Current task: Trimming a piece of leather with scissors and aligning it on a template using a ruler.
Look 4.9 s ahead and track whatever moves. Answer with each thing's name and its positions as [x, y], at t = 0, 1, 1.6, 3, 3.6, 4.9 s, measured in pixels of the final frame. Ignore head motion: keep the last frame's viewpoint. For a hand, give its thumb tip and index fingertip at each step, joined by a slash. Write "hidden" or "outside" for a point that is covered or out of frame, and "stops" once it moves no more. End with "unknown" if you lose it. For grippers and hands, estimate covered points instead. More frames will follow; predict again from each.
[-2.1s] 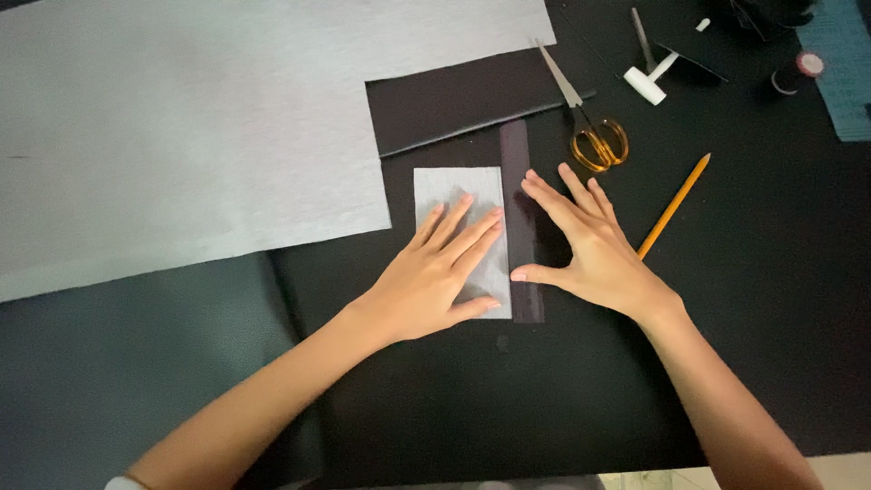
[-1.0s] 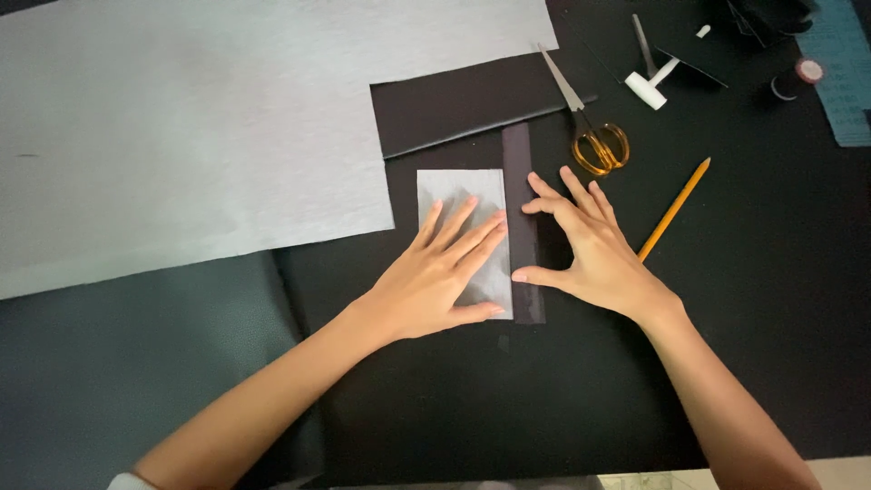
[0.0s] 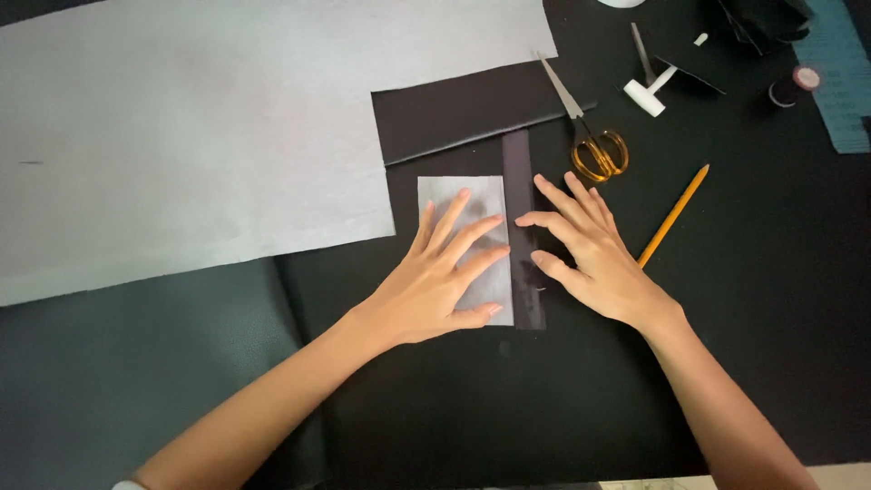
left hand: [496, 308]/[506, 252] [507, 313]/[491, 253] [510, 315]/[491, 242] [509, 323]/[493, 243] stops
right hand: [535, 256]/[520, 223] [554, 238]/[532, 230] [549, 243]/[530, 237] [545, 249]/[526, 235] stops

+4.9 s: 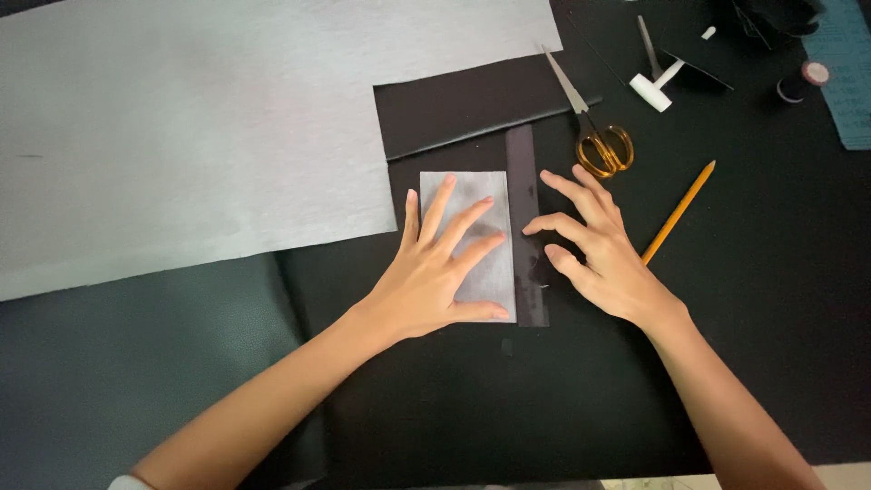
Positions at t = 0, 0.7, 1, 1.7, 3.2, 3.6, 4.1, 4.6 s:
translucent purple ruler: [527, 226] [527, 227] [527, 226] [526, 226] [526, 226] [526, 225] [538, 226] [552, 228]
left hand: [512, 322]/[498, 240] [511, 322]/[503, 244] [508, 298]/[489, 225] [509, 308]/[496, 239] [502, 305]/[505, 238] [497, 296]/[504, 239] [494, 284]/[501, 233] [475, 312]/[501, 257]
right hand: [546, 246]/[529, 232] [546, 249]/[528, 232] [545, 250]/[529, 231] [546, 248]/[527, 233] [532, 269]/[522, 227] [530, 270]/[521, 226] [547, 285]/[534, 233] [566, 303]/[545, 235]

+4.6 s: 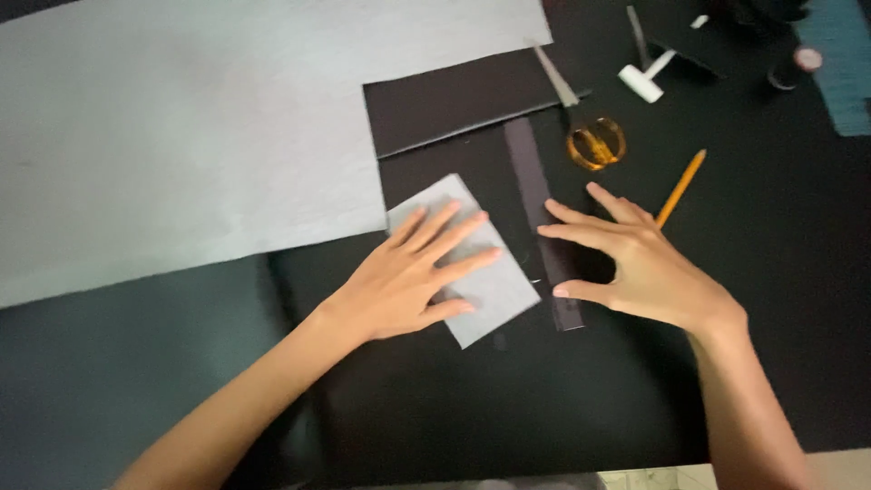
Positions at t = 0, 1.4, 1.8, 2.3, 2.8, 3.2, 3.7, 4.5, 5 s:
small light gray leather rectangle: [460, 260] [428, 258] [427, 267] stops
translucent purple ruler: [543, 223] [517, 217] stops
left hand: [469, 309]/[493, 254] [478, 290]/[498, 245] [479, 299]/[503, 254] [477, 303]/[498, 266] [477, 305]/[501, 267] [478, 305]/[503, 266] [479, 305]/[502, 266] [479, 305]/[500, 268] [485, 318]/[479, 282]
right hand: [559, 298]/[536, 231] [526, 289]/[515, 213] [523, 289]/[514, 212] [523, 288]/[513, 213] [529, 295]/[530, 192] [529, 295]/[525, 197] [528, 296]/[525, 198] [532, 296]/[521, 249] [531, 295]/[515, 253]

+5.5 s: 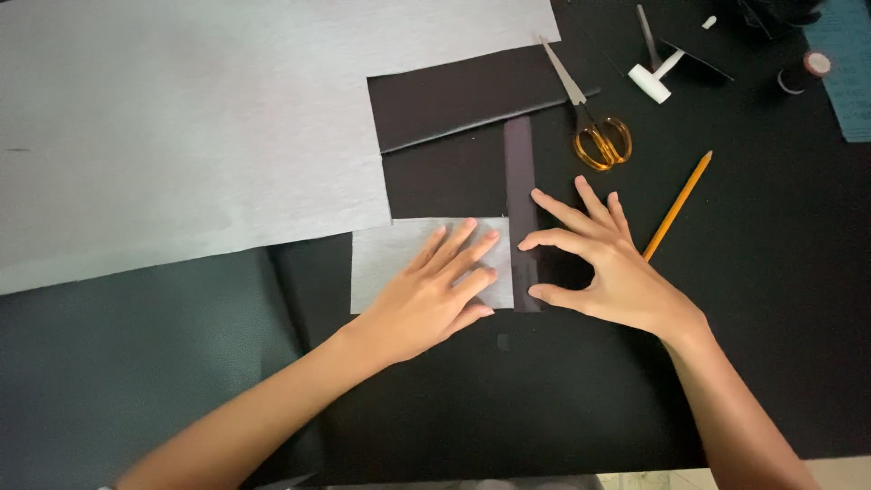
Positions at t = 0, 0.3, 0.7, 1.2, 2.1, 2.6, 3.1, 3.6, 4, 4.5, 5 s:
left hand: [489, 310]/[486, 281] [489, 311]/[488, 282] [488, 312]/[488, 279] [489, 312]/[486, 283] [489, 311]/[488, 283] [488, 312]/[488, 282] [490, 313]/[488, 282] [498, 323]/[492, 292] [499, 338]/[495, 309] [497, 340]/[499, 309] [499, 345]/[513, 309]
right hand: [534, 294]/[521, 252] [536, 294]/[517, 253] [536, 293]/[515, 252] [536, 294]/[515, 252] [537, 293]/[528, 239] [534, 294]/[521, 239] [527, 296]/[521, 241] [546, 272]/[538, 228] [531, 302]/[520, 227] stops

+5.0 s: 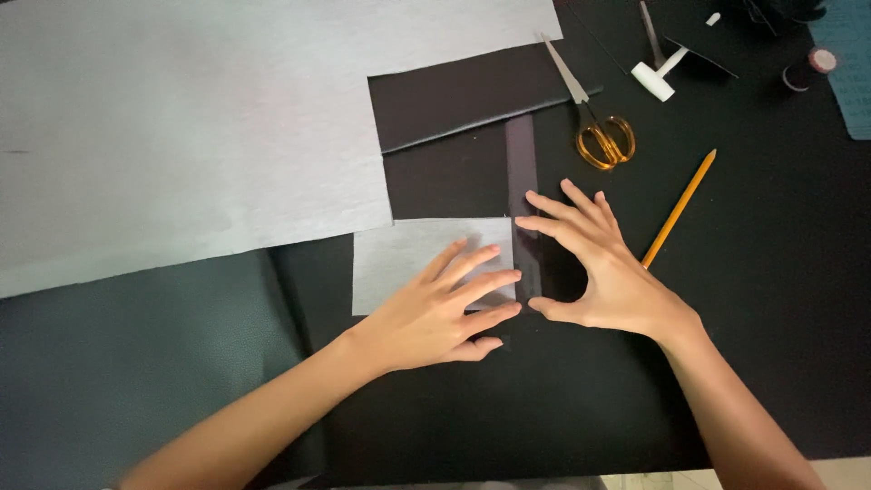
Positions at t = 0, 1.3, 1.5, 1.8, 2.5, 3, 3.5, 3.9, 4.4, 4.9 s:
left hand: [501, 345]/[515, 309] [494, 319]/[496, 290] [497, 322]/[499, 295] [500, 326]/[503, 301] [498, 322]/[503, 301] [439, 236]/[440, 209] [374, 225]/[372, 237] [378, 241]/[382, 239] [377, 238]/[378, 244] [374, 234]/[370, 248]
right hand: [533, 302]/[517, 225] [540, 281]/[530, 247] [539, 281]/[529, 246] [539, 280]/[531, 246] [539, 280]/[530, 246] [543, 261]/[541, 230] [546, 258]/[539, 231] stops

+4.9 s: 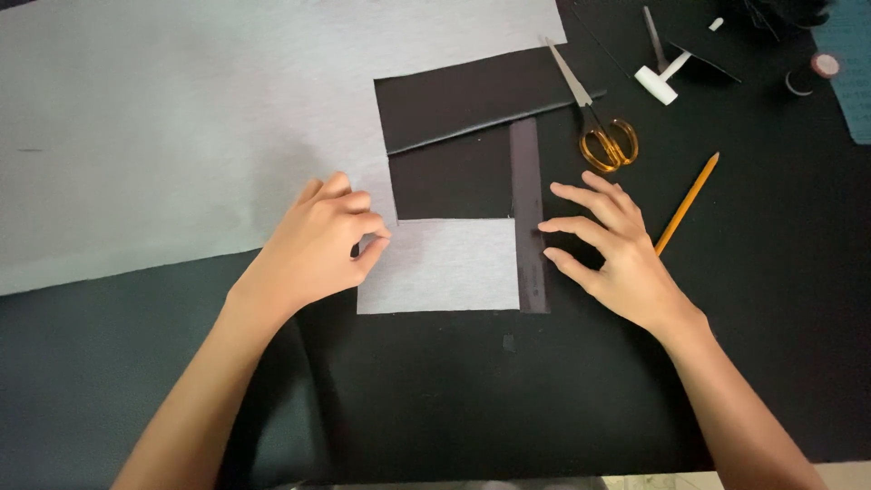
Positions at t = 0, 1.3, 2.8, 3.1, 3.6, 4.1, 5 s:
left hand: [378, 233]/[374, 248] [459, 295]/[465, 281] [493, 364]/[517, 305] [498, 350]/[505, 301] [486, 314]/[457, 311] [498, 346]/[494, 305] [460, 263]/[465, 259]
right hand: [551, 257]/[542, 231] [537, 307]/[529, 213] [539, 307]/[528, 236] [538, 306]/[528, 250] [537, 307]/[527, 252] [538, 306]/[528, 251] [555, 250]/[557, 220]

